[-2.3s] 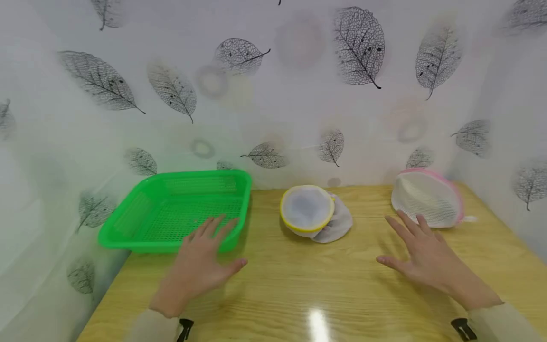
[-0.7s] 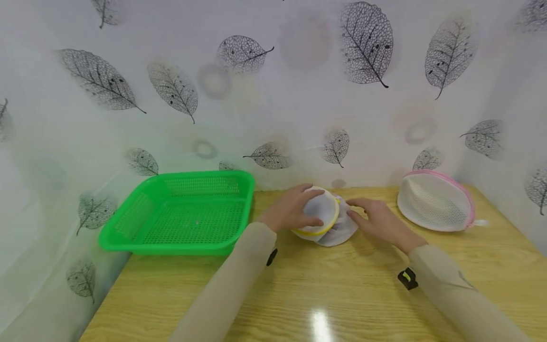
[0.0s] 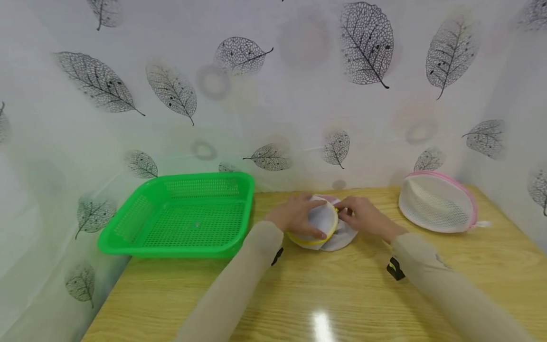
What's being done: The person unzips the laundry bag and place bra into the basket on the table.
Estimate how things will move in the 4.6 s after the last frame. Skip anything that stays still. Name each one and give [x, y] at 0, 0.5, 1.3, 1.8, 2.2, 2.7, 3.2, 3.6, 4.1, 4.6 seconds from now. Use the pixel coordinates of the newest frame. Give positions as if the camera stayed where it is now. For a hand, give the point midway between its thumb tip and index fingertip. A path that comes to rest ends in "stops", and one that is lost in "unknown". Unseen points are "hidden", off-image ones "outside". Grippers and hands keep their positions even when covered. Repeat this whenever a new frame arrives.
white mesh laundry bag with yellow rim: [325, 222] [326, 236] [327, 239] stops
left hand: [327, 219] [329, 234] [329, 241] stops
right hand: [336, 212] [336, 223] [336, 223] [338, 226] [340, 229] [342, 232] [344, 236] [345, 237] [343, 234] [350, 238]

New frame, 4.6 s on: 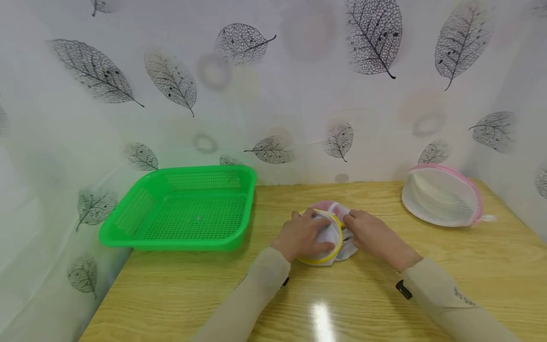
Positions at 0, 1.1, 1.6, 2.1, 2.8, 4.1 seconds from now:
right hand: [353, 231] [354, 235] [351, 239] stops

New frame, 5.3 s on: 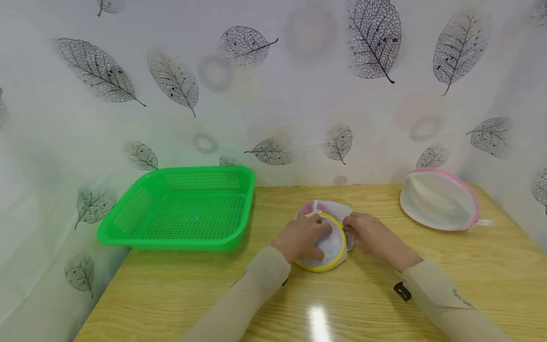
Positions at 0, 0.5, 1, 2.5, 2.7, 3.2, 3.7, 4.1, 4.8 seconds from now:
right hand: [344, 231] [345, 232] [345, 233] [348, 236] [347, 237] [348, 239] stops

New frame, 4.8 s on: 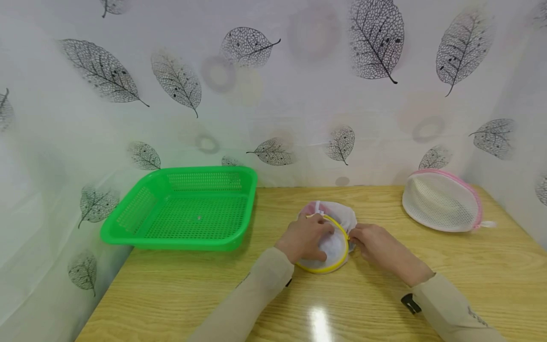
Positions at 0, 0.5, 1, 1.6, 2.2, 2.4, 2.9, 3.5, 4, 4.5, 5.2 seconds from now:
right hand: [351, 243] [351, 243] [351, 245] [351, 246] [351, 248] [352, 249] [352, 255] [356, 239] [357, 231] [353, 229] [351, 229]

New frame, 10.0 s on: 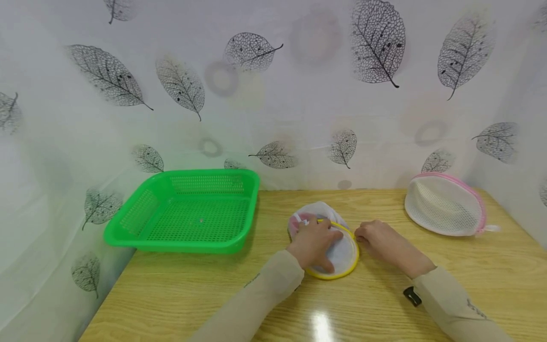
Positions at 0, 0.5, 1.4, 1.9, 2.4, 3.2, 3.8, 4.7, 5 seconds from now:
right hand: [359, 243] [359, 243] [365, 242] [367, 244] [369, 245] [370, 247] [370, 249] [367, 252] [368, 254]

